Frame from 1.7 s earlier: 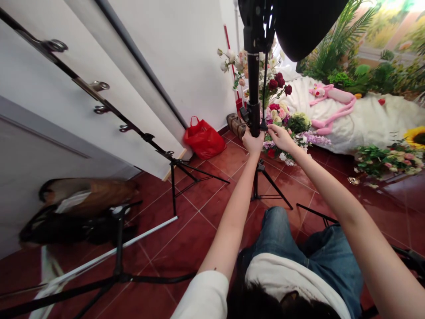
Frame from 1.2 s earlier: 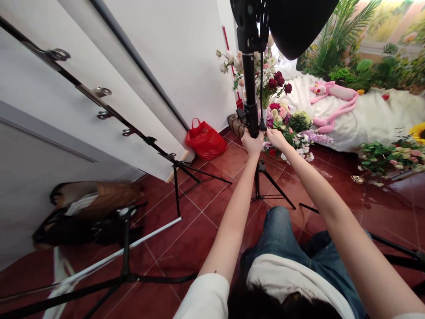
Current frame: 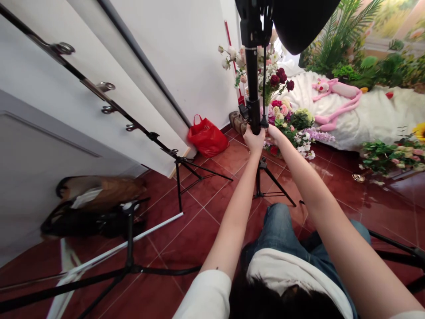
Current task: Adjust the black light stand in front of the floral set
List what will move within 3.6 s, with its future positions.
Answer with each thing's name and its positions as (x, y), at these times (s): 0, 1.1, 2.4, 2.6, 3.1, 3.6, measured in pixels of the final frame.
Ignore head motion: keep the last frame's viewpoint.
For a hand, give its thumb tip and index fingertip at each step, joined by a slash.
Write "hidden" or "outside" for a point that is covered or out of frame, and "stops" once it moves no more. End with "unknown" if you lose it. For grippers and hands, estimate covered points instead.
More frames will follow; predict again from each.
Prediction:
black light stand with softbox and hanging cable: (255, 117) (253, 118) (354, 190) stops
black light stand with studio lamp head: (410, 257) (410, 257) outside outside outside outside
right hand: (259, 124)/(261, 128) (259, 124)/(259, 130) outside outside outside outside

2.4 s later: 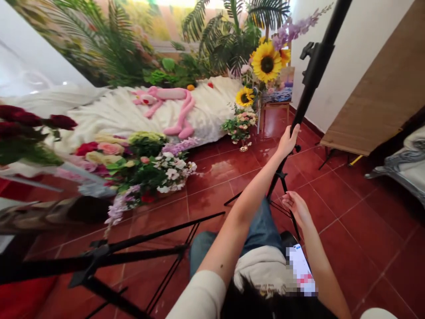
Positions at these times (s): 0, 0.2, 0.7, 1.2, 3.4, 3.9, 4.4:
black light stand with studio lamp head: (291, 131) (297, 122) (298, 121) (298, 122) (294, 133) stops
right hand: (289, 193)/(287, 193) (289, 192)/(287, 193) (302, 145)/(298, 150) (295, 143)/(299, 151) unknown

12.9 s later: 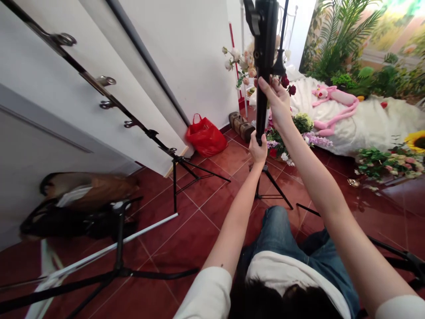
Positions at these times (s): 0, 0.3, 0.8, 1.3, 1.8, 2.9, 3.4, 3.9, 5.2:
black light stand with softbox and hanging cable: (261, 120) (262, 118) (263, 118) (264, 118) (263, 119) (266, 116) (265, 117) (266, 118) outside
left hand: (263, 135)/(259, 131) (263, 135)/(258, 131) (262, 134)/(257, 130) (262, 134)/(257, 130) (262, 134)/(258, 131) (261, 135)/(257, 132) (261, 134)/(257, 132) (262, 135)/(257, 132) (404, 202)/(399, 197)
right hand: (260, 86)/(257, 82) (263, 88)/(259, 80) (269, 148)/(269, 134) (267, 127)/(269, 130) (267, 127)/(262, 131) (273, 126)/(259, 132) (272, 126)/(263, 134) (264, 122)/(268, 135) outside

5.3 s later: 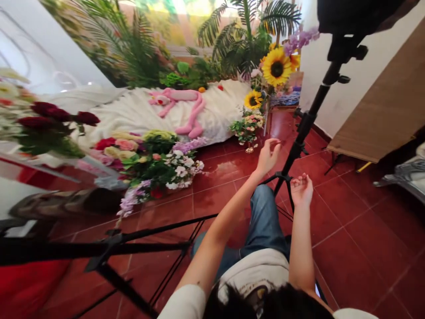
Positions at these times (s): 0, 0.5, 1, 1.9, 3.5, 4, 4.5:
black light stand with studio lamp head: (299, 142) (302, 135) (302, 134) (305, 131) stops
left hand: (277, 145)/(277, 142) (304, 142)/(303, 139) (303, 143)/(302, 140) (299, 137)/(300, 139) stops
right hand: (305, 174)/(304, 175) (310, 154)/(313, 152) unknown

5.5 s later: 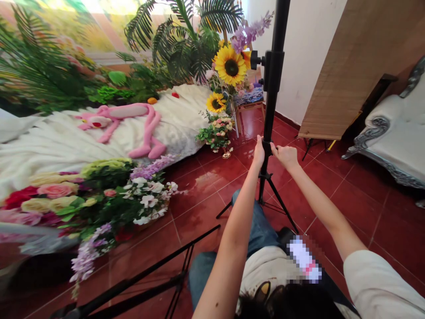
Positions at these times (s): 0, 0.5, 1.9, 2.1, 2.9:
black light stand with studio lamp head: (268, 128) (268, 127) (225, 214) stops
right hand: (271, 146)/(276, 153) (273, 142)/(272, 154) outside/(66, 285) outside outside

